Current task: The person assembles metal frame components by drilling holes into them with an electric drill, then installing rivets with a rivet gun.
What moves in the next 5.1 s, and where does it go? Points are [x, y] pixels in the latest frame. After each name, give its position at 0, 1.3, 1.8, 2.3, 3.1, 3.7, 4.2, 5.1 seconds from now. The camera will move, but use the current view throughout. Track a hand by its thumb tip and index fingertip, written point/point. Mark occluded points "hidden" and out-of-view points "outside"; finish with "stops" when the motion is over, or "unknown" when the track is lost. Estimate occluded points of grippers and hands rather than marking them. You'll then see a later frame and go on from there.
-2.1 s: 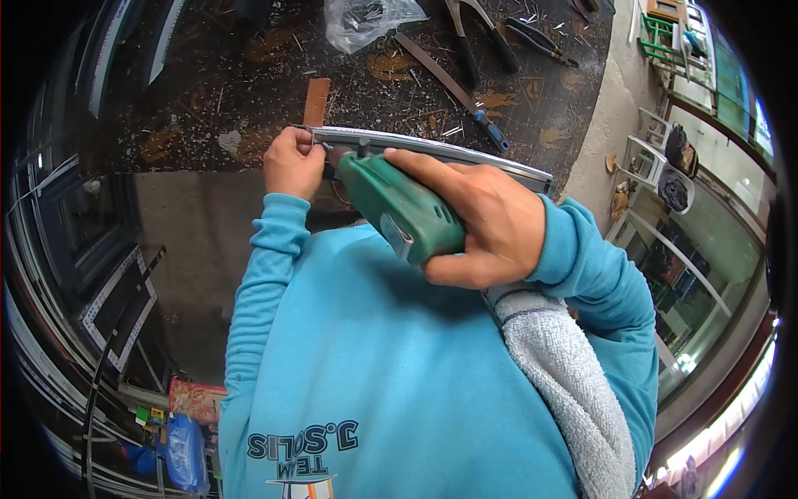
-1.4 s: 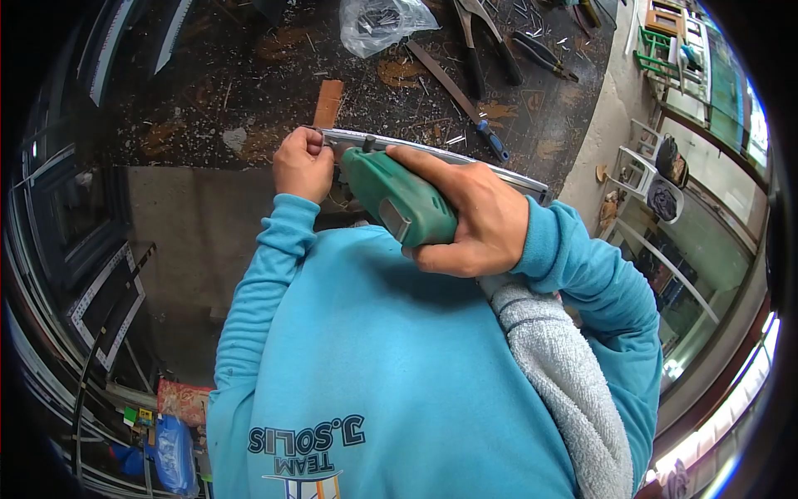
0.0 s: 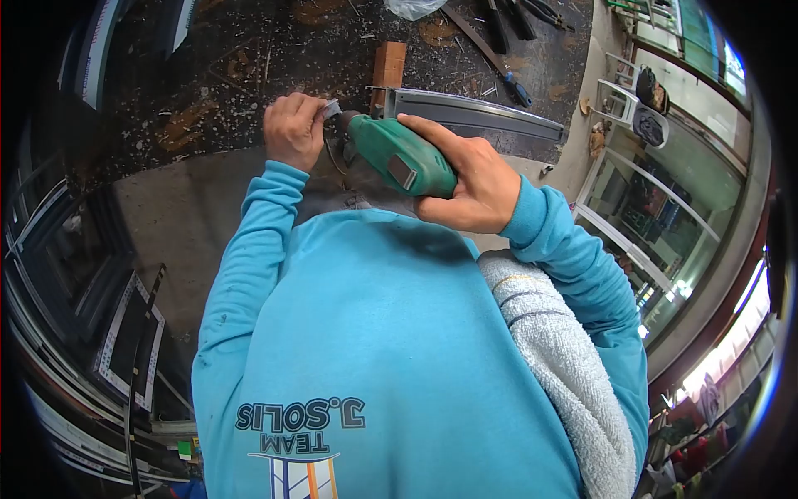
green electric drill: [399, 156] [388, 153] [382, 153] [599, 102] [552, 64] stops
hand rivet gun with black handles: [501, 17] [501, 17] [501, 17] [501, 17] outside [581, 2] [634, 114] [543, 158]
left hand: [322, 112]/[322, 104] [324, 106]/[317, 110] [325, 107]/[318, 115] [342, 86]/[334, 79] outside outside [695, 116]/[693, 113] [551, 139]/[547, 133]
right hand: [427, 206]/[410, 122] [416, 200]/[391, 113] [418, 197]/[383, 117] [609, 153]/[627, 71] [501, 6]/outside [586, 36]/[584, 29] [642, 134]/[634, 112] [550, 190]/[546, 176]

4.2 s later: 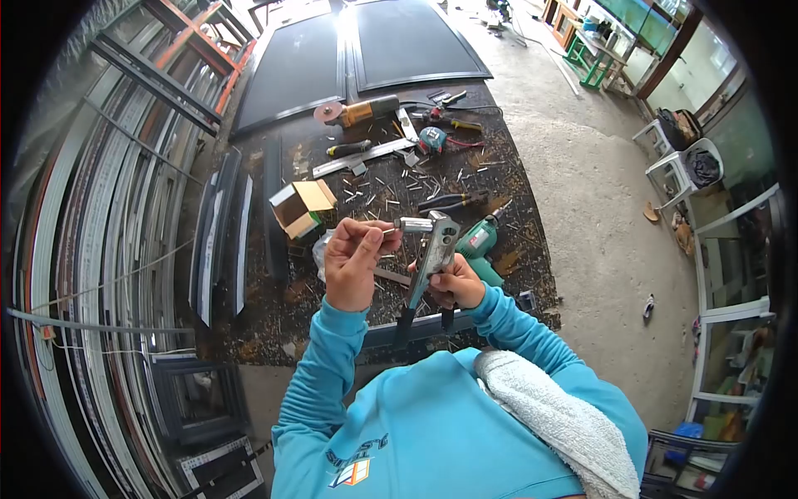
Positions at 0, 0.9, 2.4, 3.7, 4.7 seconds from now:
hand rivet gun with black handles: [430, 264] [406, 350] [397, 305] [377, 340] [367, 357]
dark gray aluminum frame profile: [439, 326] [439, 326] [393, 302] [440, 317] [445, 322]
left hand: [372, 232]/[373, 231] [346, 339]/[354, 335] [328, 341]/[318, 340] [334, 344]/[330, 344] [338, 347]/[333, 345]
right hand: [431, 278]/[412, 268] [404, 374]/[406, 363] [400, 336]/[392, 326] [374, 358]/[376, 346] [343, 368]/[355, 361]

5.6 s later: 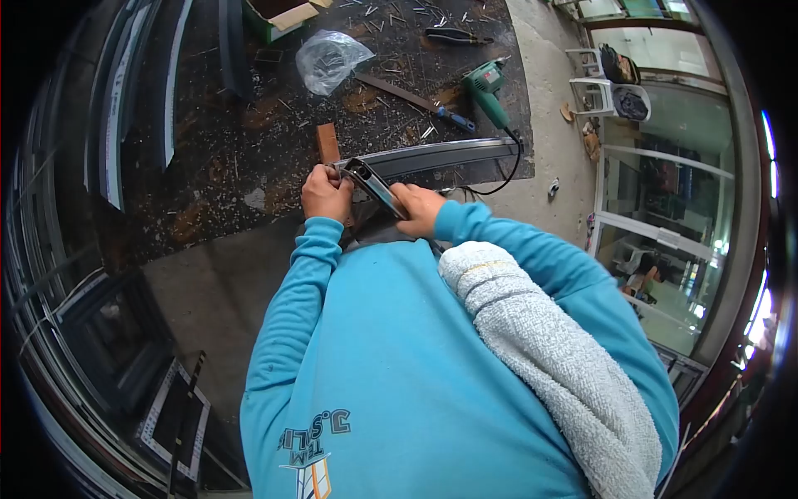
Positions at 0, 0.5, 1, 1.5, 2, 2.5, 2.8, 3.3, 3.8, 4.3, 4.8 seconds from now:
green electric drill: [486, 87] [486, 87] [486, 87] [486, 87] [499, 100] [512, 113] [520, 122] [456, 202] [419, 210] [405, 221] [406, 193]
hand rivet gun with black handles: [378, 191] [383, 199] [387, 196] [467, 173] [451, 77] [422, 66] stops
dark gray aluminum frame profile: [436, 157] [432, 157] [433, 156] [437, 155] [433, 156] [424, 158] [433, 161] [425, 162] stops
left hand: [346, 181]/[334, 180] [341, 182]/[332, 178] [339, 179]/[331, 175] [351, 181]/[337, 175] [349, 187]/[345, 155] stops
right hand: [398, 217]/[397, 199] [419, 247]/[406, 215] [420, 236]/[411, 211] [510, 220]/[503, 207] [481, 108]/[479, 91] [471, 96]/[509, 73] [515, 92]/[529, 77] [490, 234]/[461, 171] [453, 242]/[423, 178] [442, 253]/[404, 185] [440, 215]/[411, 163]

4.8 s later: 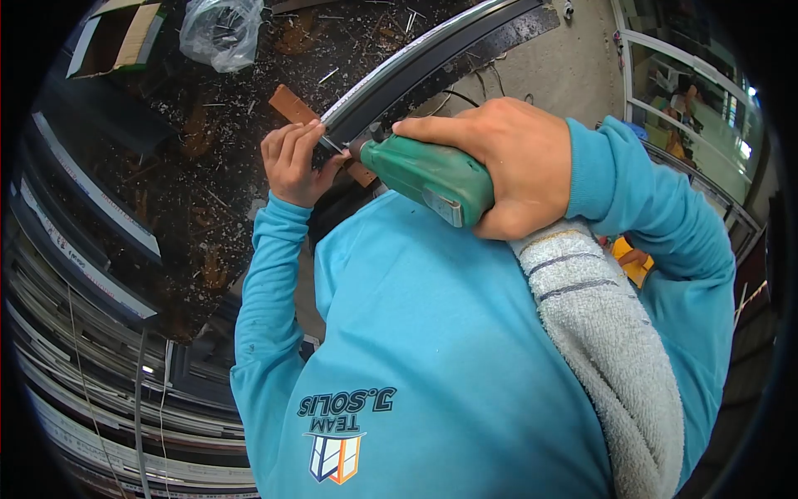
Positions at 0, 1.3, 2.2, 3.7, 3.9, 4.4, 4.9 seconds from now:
green electric drill: [426, 177] outside outside stops
hand rivet gun with black handles: outside outside hidden [473, 168] [439, 149] [377, 151] [404, 150]
dark gray aluminum frame profile: [418, 62] [438, 49] [438, 49] [438, 49] [446, 51] [437, 52] [473, 66]
left hand: [346, 151]/[322, 126] [244, 57]/[241, 48] unknown
right hand: [484, 203]/[416, 133] outside unknown

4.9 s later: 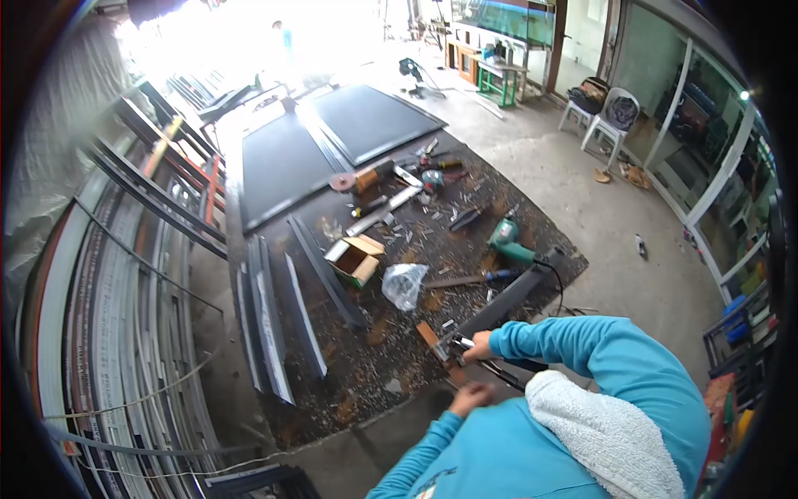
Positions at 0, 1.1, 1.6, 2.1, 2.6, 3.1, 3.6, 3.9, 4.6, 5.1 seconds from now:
hand rivet gun with black handles: [480, 358] [487, 362] [468, 358] [548, 334] [443, 238] stops
dark gray aluminum frame profile: [505, 303] [505, 303] [505, 303] [505, 303] [505, 303] [516, 281] [503, 268] [446, 198] [364, 247] [420, 300]
notched wooden block: [438, 349] [438, 349] [438, 349] [437, 355] [432, 347] [428, 346] [409, 331] [433, 336] [426, 347] [426, 347]
left hand: [489, 384]/[487, 385] [503, 375]/[507, 372] [518, 371]/[504, 366] [460, 371]/[437, 371] [460, 365]/[438, 361] [453, 366]/[436, 363] [432, 347]/[419, 348] [447, 352]/[425, 354] [382, 352]/[370, 346] [321, 354]/[300, 348]
right hand: [463, 362]/[478, 357] [471, 362]/[477, 365] [471, 373]/[474, 370] [566, 334]/[566, 332] [460, 256]/[458, 247] [490, 328]/[468, 316] [490, 304]/[465, 293] [466, 223]/[439, 209] [345, 244]/[333, 232] [403, 331]/[383, 320]

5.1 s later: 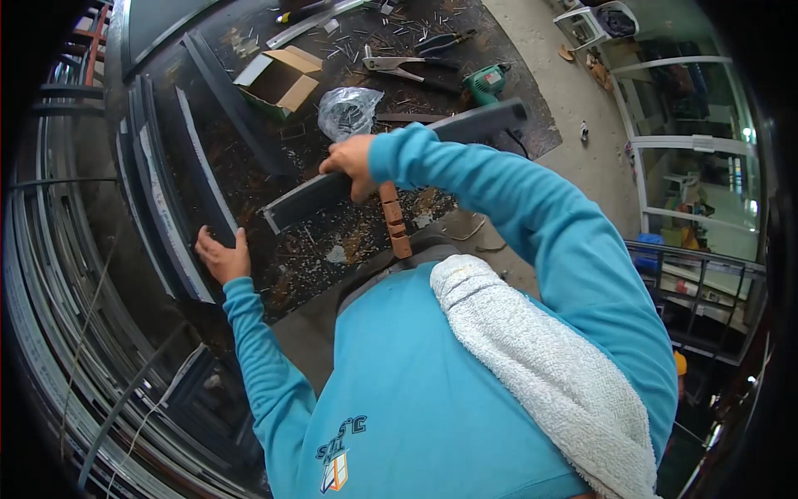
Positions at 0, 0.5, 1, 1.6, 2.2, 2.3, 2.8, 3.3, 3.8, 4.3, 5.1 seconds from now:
green electric drill: [486, 84] [486, 84] [486, 84] [486, 84] [486, 84] [486, 84] [486, 84] [488, 81] [651, 156] [592, 235] [609, 192]
dark gray aluminum frame profile: [393, 152] [376, 113] [462, 165] [480, 184] [447, 186] [425, 187] [387, 207] [410, 183] [442, 155] stops
notched wooden block: [394, 220] [394, 220] [394, 220] [380, 197] [352, 219] [336, 227] [343, 234] stops
dark gray aluminum profile with white strip: [199, 162] [199, 162] [199, 162] [199, 162] [199, 162] [199, 162] [199, 162] [199, 162] [193, 154] [198, 178] [475, 205]
left hand: [239, 229]/[210, 228] [237, 222]/[208, 224] [279, 233]/[265, 236] [403, 242]/[390, 243] [358, 265]/[356, 256] [340, 275]/[336, 268] [322, 283]/[294, 271] [354, 252]/[326, 237] [233, 185]/[199, 192] [202, 183]/[201, 186] [489, 194]/[492, 192]
right hand: [361, 193]/[328, 174] [359, 153]/[325, 147] [437, 200]/[399, 181] [458, 210]/[430, 187] [406, 226]/[385, 207] [383, 234]/[364, 216] [384, 200]/[369, 168] [483, 97]/[503, 80] [638, 163]/[636, 150] [589, 243]/[583, 232] [606, 212]/[603, 196]

